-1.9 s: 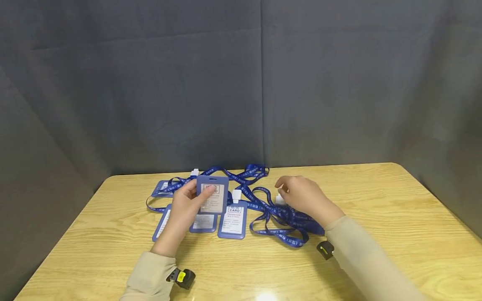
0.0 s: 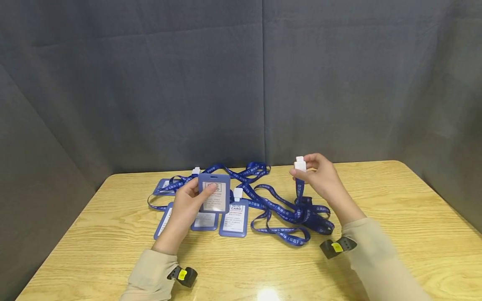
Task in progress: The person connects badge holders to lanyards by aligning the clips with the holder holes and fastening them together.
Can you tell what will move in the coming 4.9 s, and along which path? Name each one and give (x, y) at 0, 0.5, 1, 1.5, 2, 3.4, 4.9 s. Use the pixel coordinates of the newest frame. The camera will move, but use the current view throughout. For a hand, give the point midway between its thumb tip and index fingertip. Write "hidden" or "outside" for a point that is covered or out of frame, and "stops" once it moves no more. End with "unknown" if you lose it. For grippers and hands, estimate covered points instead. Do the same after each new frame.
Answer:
blue badge holder: (214, 194) (215, 195) (215, 194) (216, 193) (221, 195) (229, 205) (233, 207)
left hand: (218, 181) (218, 181) (218, 180) (220, 181) (224, 188) (235, 199) (239, 203)
right hand: (296, 165) (311, 154) (321, 146) (316, 146) (299, 158) (275, 177) (255, 197)

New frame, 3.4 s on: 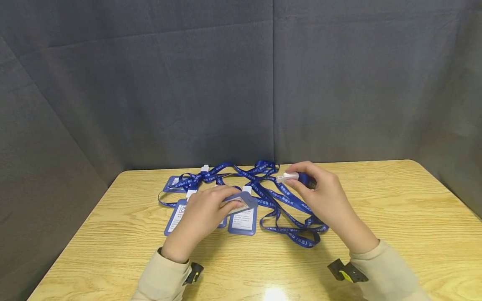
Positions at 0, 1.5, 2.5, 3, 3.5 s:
blue lanyard with white clip: (313, 213) (326, 205) (326, 205) (325, 204) (326, 201)
right hand: (285, 176) (265, 196) (263, 198) (262, 198) (264, 192)

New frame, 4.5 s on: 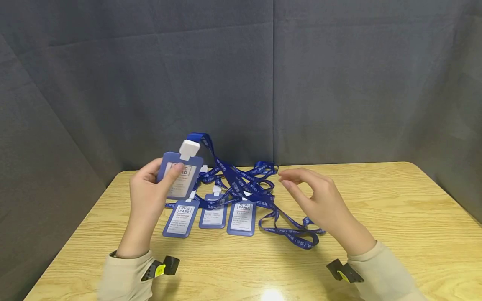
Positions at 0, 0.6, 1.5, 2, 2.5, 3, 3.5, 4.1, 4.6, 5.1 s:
blue badge holder: (179, 176) (137, 170) (140, 183) (149, 198) (149, 212) (151, 219) (151, 222) (157, 222) stops
blue lanyard with white clip: (232, 177) (208, 180) (215, 198) (219, 198) stops
left hand: (186, 163) (144, 153) (148, 166) (153, 181) (153, 196) (155, 202) (152, 204) (159, 188) (172, 176) (173, 180)
right hand: (281, 178) (281, 178) (279, 179) (277, 181) (275, 184) stops

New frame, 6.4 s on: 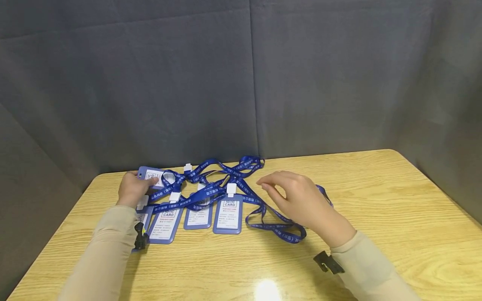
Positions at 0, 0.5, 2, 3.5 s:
left hand: (155, 176) (148, 164) (161, 163) (164, 165)

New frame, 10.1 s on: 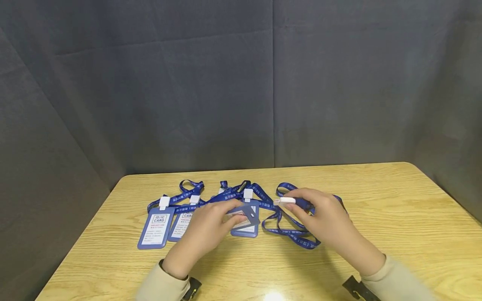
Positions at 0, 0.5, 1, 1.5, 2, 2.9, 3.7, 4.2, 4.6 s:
blue badge holder: (240, 217) (243, 220) (246, 223) (246, 223) (247, 226) (249, 229) (251, 231) stops
left hand: (247, 209) (251, 215) (253, 218) (254, 217) (253, 217) (256, 218) (258, 219) stops
right hand: (284, 200) (273, 214) (271, 218) (269, 216) (267, 216) (267, 216) (266, 217) (267, 215) (268, 213)

